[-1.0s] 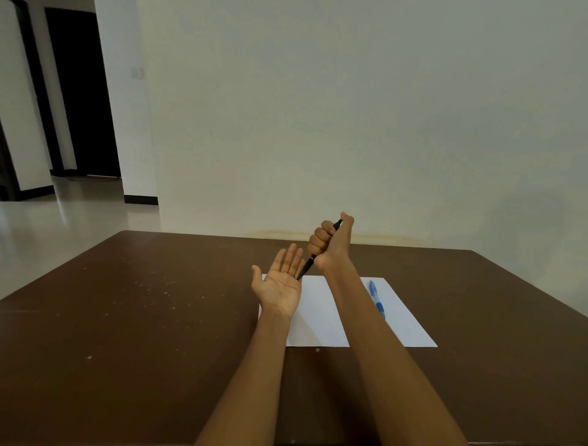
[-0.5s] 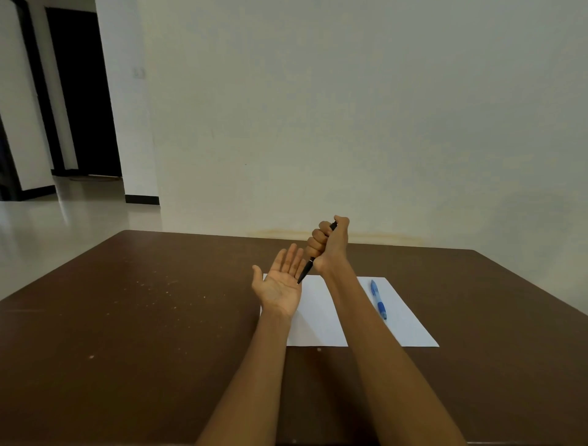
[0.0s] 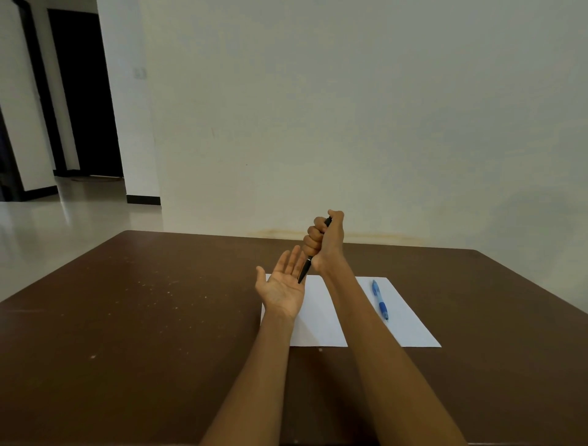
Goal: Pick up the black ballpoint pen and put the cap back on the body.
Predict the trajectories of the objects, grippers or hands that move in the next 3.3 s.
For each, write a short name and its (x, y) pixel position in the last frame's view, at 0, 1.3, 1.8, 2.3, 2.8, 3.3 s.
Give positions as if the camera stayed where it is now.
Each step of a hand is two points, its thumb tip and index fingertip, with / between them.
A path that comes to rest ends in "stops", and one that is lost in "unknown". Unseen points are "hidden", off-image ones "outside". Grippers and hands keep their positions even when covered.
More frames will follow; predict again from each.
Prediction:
black ballpoint pen: (315, 250) (319, 254) (322, 251) (319, 270) (328, 298) (328, 298)
left hand: (261, 264)/(291, 254) (261, 263)/(290, 254) (260, 262)/(290, 255) (277, 251)/(305, 250) (310, 256)/(317, 267) (314, 257)/(311, 259)
right hand: (327, 214)/(328, 233) (333, 220)/(333, 238) (342, 218)/(334, 237) (319, 249)/(312, 253) (322, 274)/(329, 280) (331, 265)/(335, 275)

